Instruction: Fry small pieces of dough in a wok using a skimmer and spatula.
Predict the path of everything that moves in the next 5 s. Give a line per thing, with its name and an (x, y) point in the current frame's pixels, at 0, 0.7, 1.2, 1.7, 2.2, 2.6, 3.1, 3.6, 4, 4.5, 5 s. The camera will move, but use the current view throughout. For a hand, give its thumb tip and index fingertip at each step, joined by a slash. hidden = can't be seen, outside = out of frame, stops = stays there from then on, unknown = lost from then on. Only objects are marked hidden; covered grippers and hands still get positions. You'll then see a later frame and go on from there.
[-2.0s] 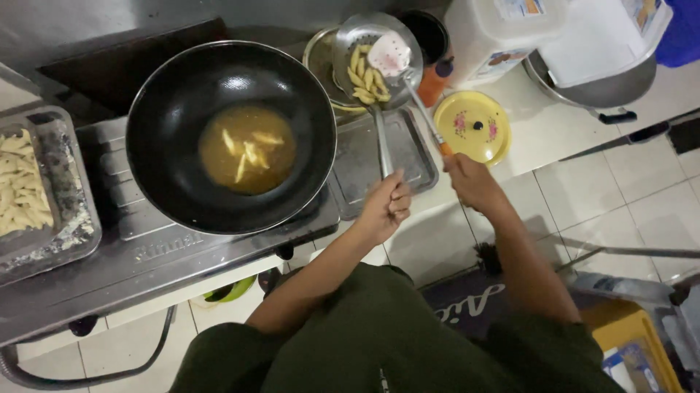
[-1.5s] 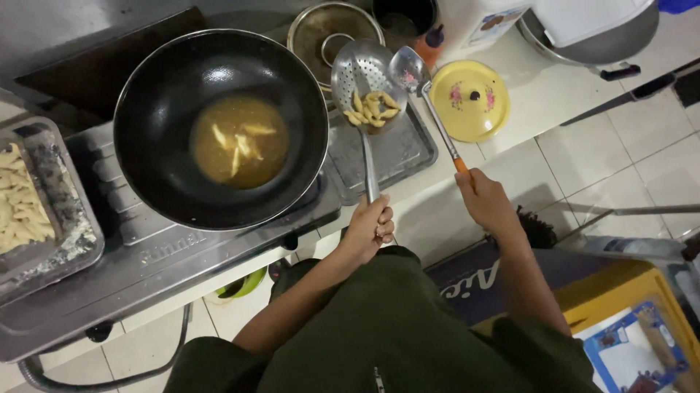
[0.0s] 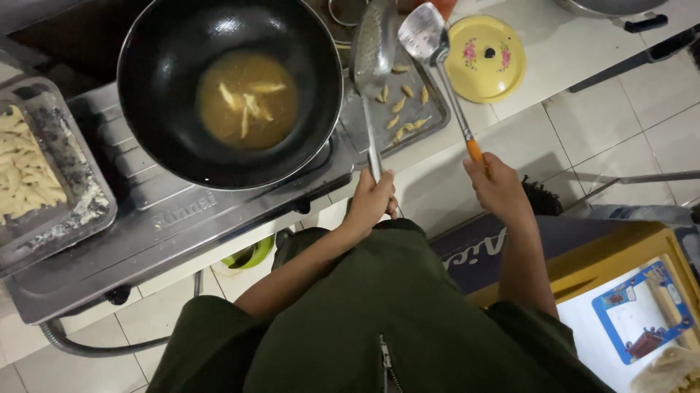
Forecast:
metal perforated skimmer: (366, 92) (173, 106) (133, 124) (127, 122) (133, 121) (148, 123) (155, 127) (155, 128) (154, 129) (153, 130) (146, 128)
metal spatula with orange handle: (450, 87) (344, 91) (276, 131) (289, 123) (318, 77) (294, 79) (281, 100) (277, 110) (291, 107) (304, 99) (310, 86)
batch of pale yellow dough pieces: (247, 104) (247, 104) (223, 104) (225, 93) (222, 82) (211, 100) (208, 101) (211, 97) (216, 88) (217, 83) (216, 81)
left hand: (390, 173)/(385, 179) (218, 213)/(214, 218) (174, 216)/(179, 224) (173, 212)/(177, 220) (188, 201)/(193, 206) (196, 199)/(202, 205) (200, 199)/(207, 208) stops
right hand: (467, 161)/(474, 179) (390, 157)/(397, 139) (314, 159)/(341, 169) (323, 146)/(361, 170) (359, 119)/(375, 108) (340, 126)/(355, 116) (334, 140)/(350, 134) (328, 138)/(343, 133) (338, 136)/(354, 132) (343, 127)/(359, 123) (348, 122)/(365, 116)

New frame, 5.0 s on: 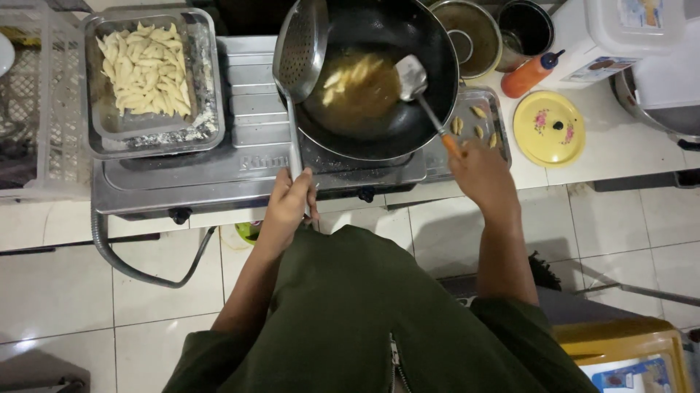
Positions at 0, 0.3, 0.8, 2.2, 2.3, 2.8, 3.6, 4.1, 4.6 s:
metal spatula with orange handle: (430, 114) (398, 110) (390, 127) (431, 111) (408, 120) (417, 114) (394, 115) (389, 128) (382, 101)
batch of pale yellow dough pieces: (349, 79) (335, 87) (346, 88) (341, 85) (349, 85) (342, 86) (336, 83) (342, 90) (343, 94)
right hand: (452, 155)/(466, 155) (436, 161)/(445, 165) (427, 165)/(437, 167) (452, 154)/(465, 147) (437, 161)/(448, 155) (446, 155)/(454, 155) (429, 163)/(438, 160) (427, 168)/(435, 166) (418, 160)/(426, 148)

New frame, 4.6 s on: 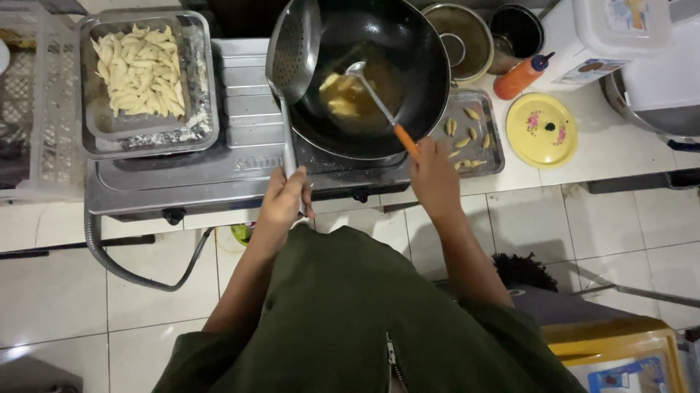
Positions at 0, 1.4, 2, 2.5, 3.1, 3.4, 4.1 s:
metal spatula with orange handle: (378, 102) (370, 121) stops
right hand: (413, 161)/(422, 149) (354, 203)/(355, 197) (359, 200)/(352, 196) (359, 195)/(355, 192) (356, 195)/(361, 193) stops

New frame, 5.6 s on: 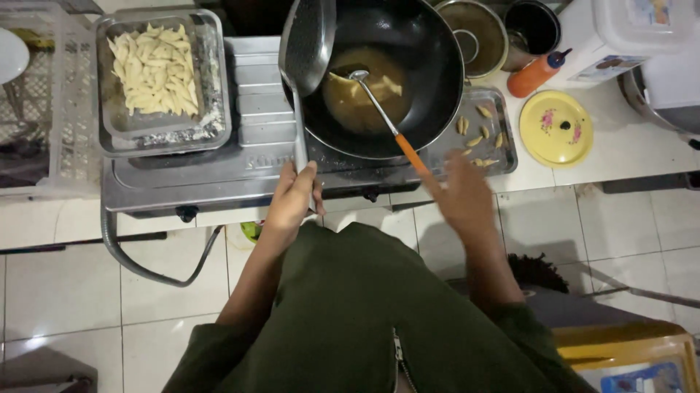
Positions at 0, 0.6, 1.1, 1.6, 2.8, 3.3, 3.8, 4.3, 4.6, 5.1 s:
metal spatula with orange handle: (387, 120) (458, 98) (430, 104) (428, 106) (438, 112) (439, 111) (440, 111) (411, 116) (444, 98) (462, 104)
batch of pale yellow dough pieces: (369, 88) (368, 93) (336, 99) (340, 90) (351, 78) (353, 80) (347, 87) (340, 100) (356, 89) (356, 89)
right hand: (423, 171)/(448, 157) (486, 155)/(493, 158) (468, 160)/(470, 170) (464, 162)/(470, 168) (466, 161)/(477, 169) (471, 156)/(475, 162) (472, 158)/(478, 161) (468, 164)/(466, 177) (497, 155)/(490, 168) (518, 155)/(507, 172)

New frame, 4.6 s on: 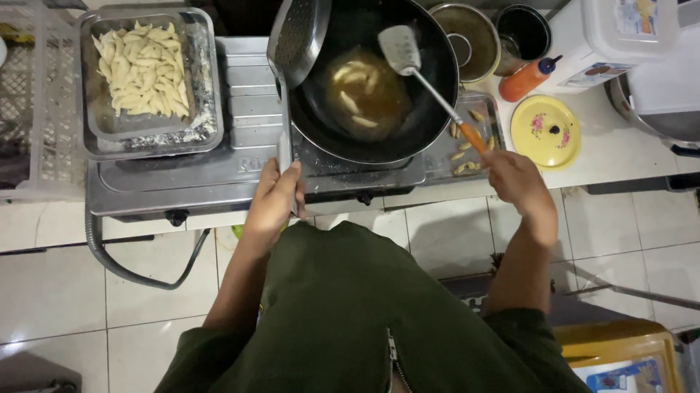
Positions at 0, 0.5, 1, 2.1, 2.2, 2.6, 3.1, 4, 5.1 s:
metal perforated skimmer: (288, 85) (286, 84) (287, 82) (287, 84) (286, 85) (285, 86) (290, 92) (311, 108) (329, 113)
metal spatula with orange handle: (439, 97) (457, 103) (424, 111) (409, 118) (397, 123) (429, 107) (445, 120) (402, 67) (413, 87)
batch of pale yellow dough pieces: (355, 87) (355, 87) (353, 91) (348, 90) (344, 91) (340, 94) (346, 88) (336, 81) (350, 76)
left hand: (295, 164)/(297, 172) (294, 162)/(297, 165) (295, 163)/(293, 172) (296, 165)/(296, 170) (295, 164)/(295, 171) (297, 164)/(297, 171) (310, 159)/(309, 170) (339, 158)/(343, 170) (353, 153)/(355, 159)
right hand: (491, 154)/(483, 167) (510, 153)/(500, 171) (463, 154)/(468, 155) (454, 157)/(458, 171) (446, 160)/(447, 165) (462, 155)/(469, 161) (494, 156)/(511, 174) (452, 105)/(475, 104) (455, 136)/(470, 134)

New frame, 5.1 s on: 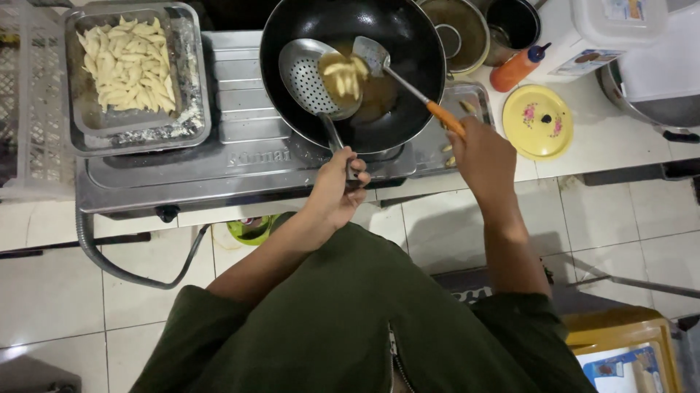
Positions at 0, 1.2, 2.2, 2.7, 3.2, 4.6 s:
metal perforated skimmer: (325, 112) (347, 126) (332, 118) (321, 123) (331, 118) (365, 98)
metal spatula with orange handle: (408, 86) (467, 104) (409, 140) (372, 132) (391, 105) (449, 123)
batch of pale yellow dough pieces: (346, 75) (360, 88) (346, 74) (339, 74) (350, 77) (389, 67)
left hand: (349, 151)/(351, 157) (363, 196)/(354, 187) (344, 188)/(320, 198) (334, 193)/(313, 203) (349, 187)/(327, 200) (351, 161)/(321, 168)
right hand: (450, 134)/(465, 132) (558, 167)/(540, 160) (456, 166)/(455, 165) (421, 168)/(424, 177) (450, 41)/(460, 71) (499, 123)/(482, 128)

